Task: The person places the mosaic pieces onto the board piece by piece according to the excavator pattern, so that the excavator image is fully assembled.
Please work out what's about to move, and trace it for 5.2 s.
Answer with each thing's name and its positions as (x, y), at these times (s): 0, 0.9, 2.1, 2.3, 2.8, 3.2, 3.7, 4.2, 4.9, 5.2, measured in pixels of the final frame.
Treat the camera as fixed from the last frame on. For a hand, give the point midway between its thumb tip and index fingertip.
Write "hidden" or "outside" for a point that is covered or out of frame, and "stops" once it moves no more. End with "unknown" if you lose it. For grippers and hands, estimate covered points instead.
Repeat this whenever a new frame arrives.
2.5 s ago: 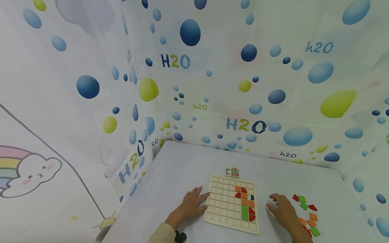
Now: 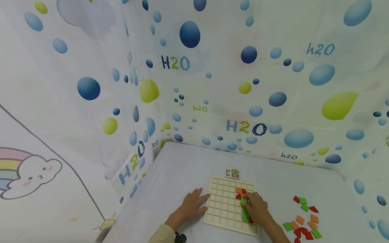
green square mosaic tile: (244, 201) (238, 202) (234, 206) stops
orange square mosaic tile: (300, 220) (300, 220) (300, 220) (300, 221) (299, 225) (298, 227) (297, 225) (295, 223) (278, 209) (266, 207)
right hand: (238, 201) (232, 206) (259, 208) (274, 211) (293, 225) (294, 230) (290, 228) (291, 225) (273, 210) (261, 207)

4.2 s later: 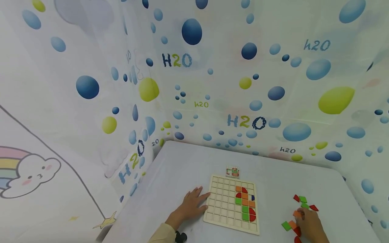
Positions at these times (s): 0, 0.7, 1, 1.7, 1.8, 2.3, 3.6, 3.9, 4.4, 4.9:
orange square mosaic tile: (297, 215) (280, 202) (268, 201) (241, 204) (240, 204) (238, 205) stops
right hand: (292, 217) (275, 203) (263, 201) (236, 204) (234, 205) (232, 209) (233, 211) (244, 209) (283, 226) (285, 224)

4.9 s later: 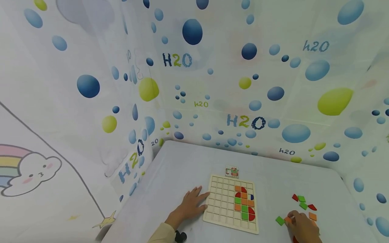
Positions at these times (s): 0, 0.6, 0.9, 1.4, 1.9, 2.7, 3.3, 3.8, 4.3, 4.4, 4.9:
orange square mosaic tile: (288, 220) (286, 214) (281, 208) (262, 206) (241, 211) (238, 213) stops
right hand: (284, 223) (283, 216) (276, 210) (256, 207) (235, 210) (232, 217) (232, 217) (232, 218) (249, 206) (263, 200) (289, 196)

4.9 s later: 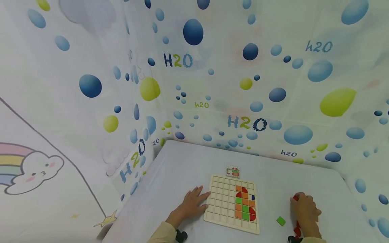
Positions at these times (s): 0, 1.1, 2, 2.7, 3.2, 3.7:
red quarter-circle mosaic tile: (296, 198) (281, 197) (280, 197) (248, 196) (232, 209) (231, 212)
right hand: (290, 197) (278, 197) (275, 198) (242, 198) (225, 211) (225, 215)

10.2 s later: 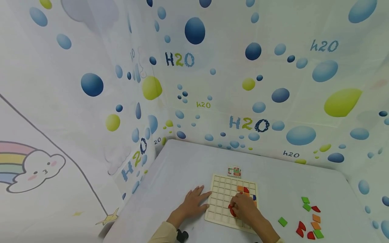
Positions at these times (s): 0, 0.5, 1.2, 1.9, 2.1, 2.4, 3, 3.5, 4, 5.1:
green square mosaic tile: (283, 222) (283, 222) (283, 222) (283, 222) (283, 222) (283, 222) (283, 222) (283, 222) (283, 222) (276, 209)
right hand: (228, 208) (225, 207) (228, 207) (227, 206) (228, 203) (232, 200) (224, 211) (237, 208) (277, 224) (272, 211)

